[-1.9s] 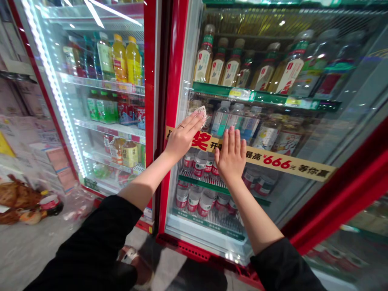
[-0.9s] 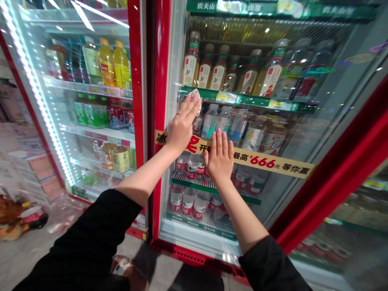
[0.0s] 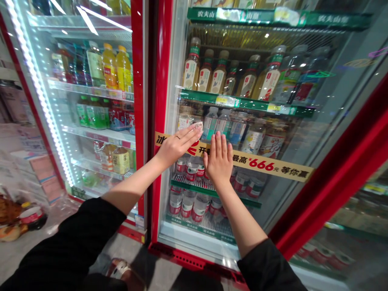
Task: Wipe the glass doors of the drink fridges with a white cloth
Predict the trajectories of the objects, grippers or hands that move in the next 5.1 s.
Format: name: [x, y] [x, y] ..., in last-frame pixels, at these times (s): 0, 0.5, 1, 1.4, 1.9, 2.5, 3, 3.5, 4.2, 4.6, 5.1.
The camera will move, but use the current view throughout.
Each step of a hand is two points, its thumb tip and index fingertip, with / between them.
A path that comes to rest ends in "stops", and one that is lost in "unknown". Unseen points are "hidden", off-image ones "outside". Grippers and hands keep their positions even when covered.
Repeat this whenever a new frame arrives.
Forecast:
white cloth: [198, 129] [171, 124] [171, 131] [175, 129] [175, 123] [185, 122] [215, 134] [199, 134] [199, 130] [247, 140] [214, 133]
left hand: [187, 140]/[205, 131] [163, 137]/[176, 124] [161, 143]/[174, 131] [169, 144]/[179, 130] [170, 140]/[180, 124] [174, 140]/[188, 124] [206, 151]/[223, 139] [185, 147]/[204, 138] [194, 148]/[206, 131] [233, 157]/[251, 143] [203, 150]/[222, 136]
right hand: [205, 152]/[211, 135] [205, 152]/[211, 136] [205, 152]/[211, 136] [205, 152]/[210, 136] [204, 152]/[210, 136] [209, 156]/[211, 137] [230, 162]/[224, 145] [223, 163]/[226, 145] [230, 167]/[235, 149] [250, 173]/[262, 156] [236, 166]/[244, 147]

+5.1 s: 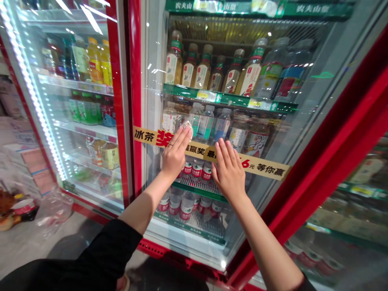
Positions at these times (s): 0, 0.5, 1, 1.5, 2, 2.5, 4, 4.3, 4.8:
white cloth: [188, 128] [192, 138] [201, 142] [202, 130] [182, 121] [154, 121] [213, 133] [214, 138] [214, 151]
left hand: [179, 145]/[193, 130] [178, 151]/[197, 141] [186, 153]/[202, 145] [187, 147]/[205, 135] [171, 140]/[186, 124] [148, 139]/[156, 122] [197, 152]/[218, 138] [196, 151]/[221, 143] [195, 161]/[219, 155]
right hand: [213, 162]/[217, 142] [207, 161]/[211, 142] [208, 160]/[210, 143] [208, 161]/[209, 144] [205, 161]/[208, 144] [194, 154]/[196, 135] [213, 168]/[218, 150] [218, 172]/[219, 154] [218, 174]/[224, 155]

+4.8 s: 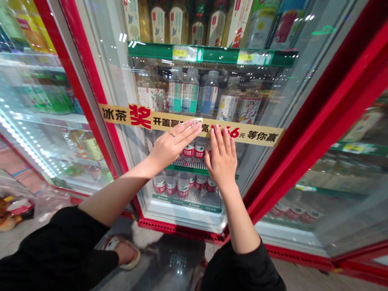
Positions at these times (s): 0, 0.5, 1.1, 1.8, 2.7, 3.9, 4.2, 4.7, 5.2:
white cloth: [198, 123] [203, 105] [211, 97] [220, 111] [222, 103] [226, 127] [256, 99] [256, 113] [253, 122]
left hand: [179, 138]/[203, 126] [187, 129]/[211, 110] [195, 125]/[221, 105] [201, 131]/[226, 118] [199, 124]/[231, 109] [210, 141]/[241, 133] [232, 122]/[264, 107] [234, 130]/[262, 122] [233, 137]/[261, 130]
right hand: [207, 150]/[210, 128] [208, 151]/[211, 129] [214, 150]/[222, 130] [216, 152]/[219, 129] [225, 149]/[238, 126] [231, 150]/[239, 128] [232, 150]/[243, 129] [247, 151]/[265, 131] [251, 156]/[269, 138]

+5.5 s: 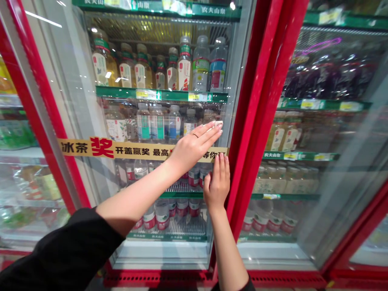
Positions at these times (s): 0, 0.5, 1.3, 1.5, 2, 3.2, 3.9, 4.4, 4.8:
white cloth: [218, 125] [222, 138] [225, 143] [232, 138] [212, 157] [221, 143] [220, 149] [219, 150] [201, 146]
left hand: [206, 142]/[221, 132] [209, 151]/[225, 144] [212, 157]/[227, 152] [221, 153]/[234, 147] [197, 161]/[215, 147] [170, 166]/[178, 150] [170, 168]/[182, 150] [142, 157]/[155, 141] [143, 157]/[147, 140]
right hand: [212, 174]/[218, 156] [225, 171]/[235, 150] [229, 176]/[237, 155] [229, 175]/[237, 155] [216, 175]/[222, 155] [216, 159]/[221, 138] [216, 164]/[217, 144] [214, 165]/[213, 145] [201, 165]/[198, 146]

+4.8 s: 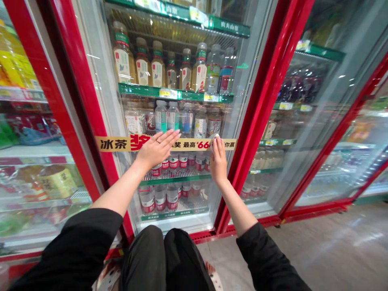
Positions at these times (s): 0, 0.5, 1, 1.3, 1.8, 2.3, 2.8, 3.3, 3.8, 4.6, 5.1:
white cloth: [216, 138] [205, 138] [209, 133] [210, 133] [207, 132] [204, 140] [196, 140] [189, 137] [177, 140] [184, 131] [181, 144]
left hand: [169, 149]/[179, 136] [168, 149]/[179, 135] [169, 149]/[180, 135] [169, 149]/[180, 135] [170, 149]/[180, 135] [169, 149]/[180, 135] [145, 155]/[163, 149] [141, 158]/[155, 148] [141, 157]/[156, 148] [140, 157]/[155, 148] [135, 150]/[144, 137]
right hand: [216, 153]/[212, 138] [208, 155]/[201, 140] [209, 151]/[204, 135] [208, 150]/[204, 134] [205, 149]/[203, 131] [205, 155]/[199, 139] [200, 156]/[193, 139] [195, 156]/[187, 138] [187, 156]/[177, 139] [189, 149]/[181, 131] [182, 160]/[179, 146]

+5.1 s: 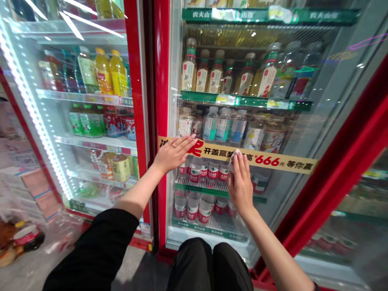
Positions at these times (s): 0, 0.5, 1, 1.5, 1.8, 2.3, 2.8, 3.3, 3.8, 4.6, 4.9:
white cloth: [235, 154] [216, 141] [218, 137] [215, 139] [198, 138] [194, 132] [191, 129] [190, 131] [179, 136] [159, 129] [162, 136]
left hand: [184, 152]/[196, 140] [179, 146]/[185, 130] [179, 147]/[185, 130] [179, 147]/[186, 131] [179, 147]/[186, 131] [169, 144]/[168, 125] [166, 142]/[160, 124] [165, 142]/[158, 125] [165, 143]/[158, 125] [168, 158]/[158, 144] [168, 158]/[157, 144]
right hand: [231, 171]/[236, 155] [218, 158]/[213, 142] [221, 156]/[218, 141] [219, 158]/[215, 142] [206, 156]/[201, 142] [201, 151]/[192, 133] [196, 148]/[187, 130] [196, 149]/[187, 131] [187, 153]/[174, 137] [166, 146]/[155, 132] [170, 151]/[158, 138]

